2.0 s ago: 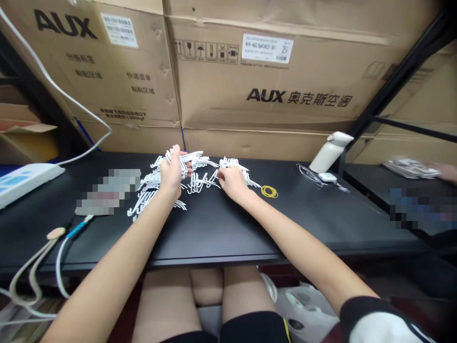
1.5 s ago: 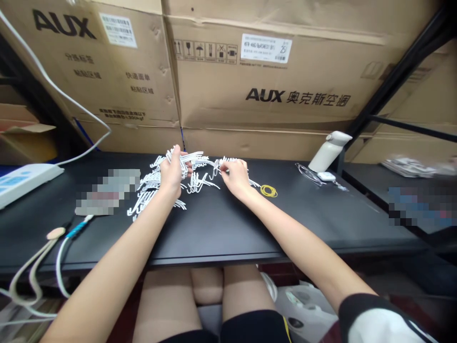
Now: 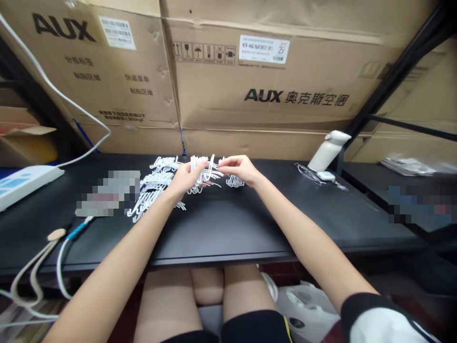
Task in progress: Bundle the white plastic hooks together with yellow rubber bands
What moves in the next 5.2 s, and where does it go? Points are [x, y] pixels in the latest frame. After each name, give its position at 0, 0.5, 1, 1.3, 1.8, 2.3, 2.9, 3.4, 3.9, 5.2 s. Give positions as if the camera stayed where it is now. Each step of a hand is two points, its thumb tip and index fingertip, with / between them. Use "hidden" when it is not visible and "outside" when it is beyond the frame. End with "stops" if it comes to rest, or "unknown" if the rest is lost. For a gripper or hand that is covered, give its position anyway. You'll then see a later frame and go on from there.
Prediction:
bunch of white plastic hooks: [201, 171] [202, 173] [202, 176] [202, 175] [202, 174] [202, 175] [202, 177] [195, 169] [187, 168] [188, 168]
left hand: [209, 161]/[211, 168] [212, 164]/[212, 170] [213, 167]/[213, 173] [214, 165]/[211, 173] [212, 163]/[213, 169] [213, 164]/[213, 172] [215, 170]/[208, 181] [200, 155]/[202, 163] [188, 150]/[194, 158] [192, 152]/[197, 161]
right hand: [219, 172]/[218, 169] [216, 174]/[216, 170] [209, 178]/[212, 177] [206, 175]/[211, 180] [204, 177]/[205, 180] [205, 175]/[207, 183] [204, 179]/[205, 186] [215, 161]/[216, 167] [217, 184]/[211, 187] [220, 183]/[215, 186]

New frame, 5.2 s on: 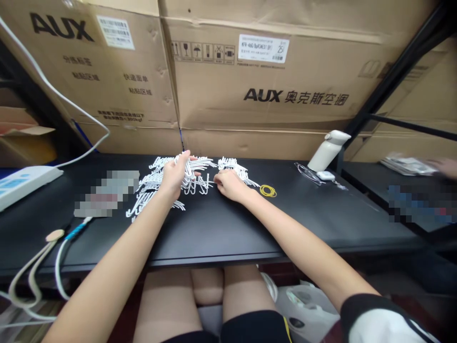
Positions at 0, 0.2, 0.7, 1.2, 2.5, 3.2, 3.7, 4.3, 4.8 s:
bunch of white plastic hooks: [187, 169] [194, 172] [200, 180] [202, 182] [203, 179] stops
white plastic hook: [208, 182] [206, 183] [212, 180] [215, 169] [215, 163] [212, 163] [206, 168] [207, 169] hidden
left hand: [191, 152]/[196, 161] [197, 157]/[200, 165] [205, 165]/[205, 175] [209, 169]/[206, 179] [207, 163]/[208, 171] [206, 162]/[207, 172] [206, 162]/[206, 173] [207, 163]/[205, 173] [211, 167]/[210, 176]
right hand: [220, 183]/[215, 186] [215, 184]/[212, 187] [220, 183]/[216, 186] [224, 173]/[218, 175] [221, 164]/[218, 165] [219, 166]/[215, 167] [213, 172]/[211, 172] [210, 174]/[212, 174] [208, 180]/[209, 177]

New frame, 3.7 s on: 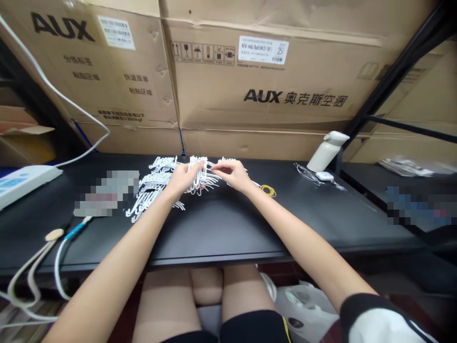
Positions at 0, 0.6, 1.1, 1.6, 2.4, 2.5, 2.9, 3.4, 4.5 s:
bunch of white plastic hooks: [201, 177] [200, 177] [200, 178] [200, 177] [183, 169] [184, 169] [184, 169] [187, 170] [195, 172]
white plastic hook: hidden hidden hidden hidden [203, 184] [205, 184] [208, 176] [215, 155] [205, 167]
left hand: [206, 162]/[206, 173] [207, 163]/[205, 173] [211, 167]/[210, 176] [212, 169]/[210, 177] [187, 153]/[190, 160] [188, 153]/[191, 160] [189, 153]/[192, 160] [193, 155]/[195, 162] [200, 160]/[201, 167]
right hand: [213, 172]/[211, 172] [210, 174]/[212, 174] [208, 180]/[209, 177] [206, 180]/[208, 178] [220, 184]/[214, 187] [220, 184]/[215, 186] [226, 177]/[219, 180] [229, 162]/[226, 163] [218, 170]/[220, 169]

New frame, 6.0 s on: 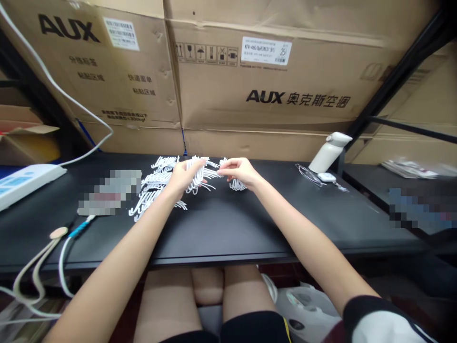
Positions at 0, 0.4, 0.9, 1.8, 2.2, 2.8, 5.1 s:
bunch of white plastic hooks: [199, 174] [202, 176] [205, 178] [203, 178] [194, 172] [188, 170] [203, 177]
white plastic hook: hidden hidden hidden hidden hidden [202, 184] [216, 181]
right hand: [216, 174]/[220, 172] [210, 180]/[213, 187] [206, 189]/[217, 200] [203, 186]/[217, 199] [210, 169]/[216, 179] [217, 185]/[211, 188] [225, 186]/[223, 185]

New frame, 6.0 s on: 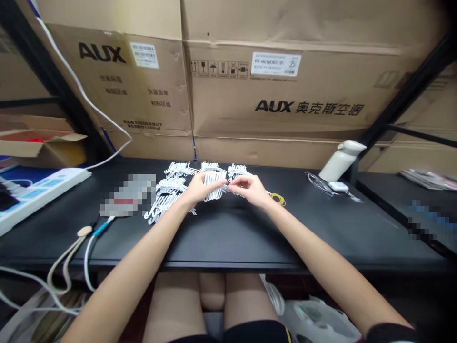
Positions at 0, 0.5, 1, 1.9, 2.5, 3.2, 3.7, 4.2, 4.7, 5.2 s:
bunch of white plastic hooks: [214, 185] [216, 186] [216, 187] [206, 175] [189, 168] [191, 169] [216, 184] [219, 186] [222, 188] [240, 197]
white plastic hook: hidden hidden hidden [209, 192] [209, 192] [238, 164] [240, 164] [233, 183] hidden hidden
left hand: [227, 181]/[223, 182] [227, 182]/[224, 184] [229, 186]/[228, 180] [219, 170]/[215, 168] [199, 160]/[193, 159] [203, 162]/[196, 159] [229, 182]/[224, 172] [229, 183]/[225, 174] [234, 186]/[230, 179] [251, 199]/[247, 186]
right hand: [227, 188]/[230, 190] [226, 187]/[227, 195] [228, 187]/[228, 195] [233, 181]/[232, 183] [217, 205]/[212, 200] [242, 174]/[241, 174] [243, 174]/[244, 171] [237, 186]/[236, 186] [240, 192]/[239, 191] [247, 200]/[249, 203]

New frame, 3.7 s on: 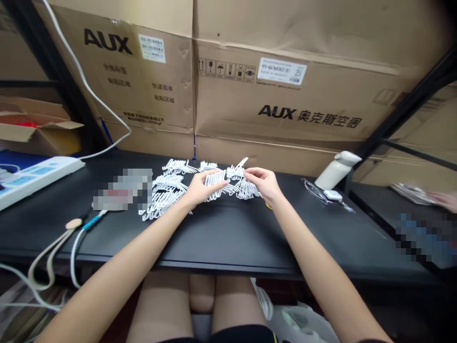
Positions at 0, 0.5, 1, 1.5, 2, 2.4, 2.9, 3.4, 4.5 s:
bunch of white plastic hooks: [215, 184] [217, 186] [221, 188] [238, 199] [246, 211] [246, 211] [245, 215] [245, 214] [242, 210]
white plastic hook: [241, 166] [232, 184] hidden hidden hidden hidden hidden hidden hidden
left hand: [228, 183]/[223, 173] [228, 184]/[225, 175] [233, 188]/[229, 180] [249, 202]/[245, 188] [256, 219]/[254, 203] [255, 223]/[251, 195] [253, 228]/[249, 220] [255, 226]/[256, 217] [255, 212]/[253, 202]
right hand: [242, 175]/[243, 173] [236, 188]/[235, 187] [239, 194]/[237, 192] [246, 202]/[247, 205] [252, 213]/[254, 219] [252, 214]/[252, 217] [251, 220]/[253, 224] [253, 217]/[252, 222] [254, 214]/[253, 212]

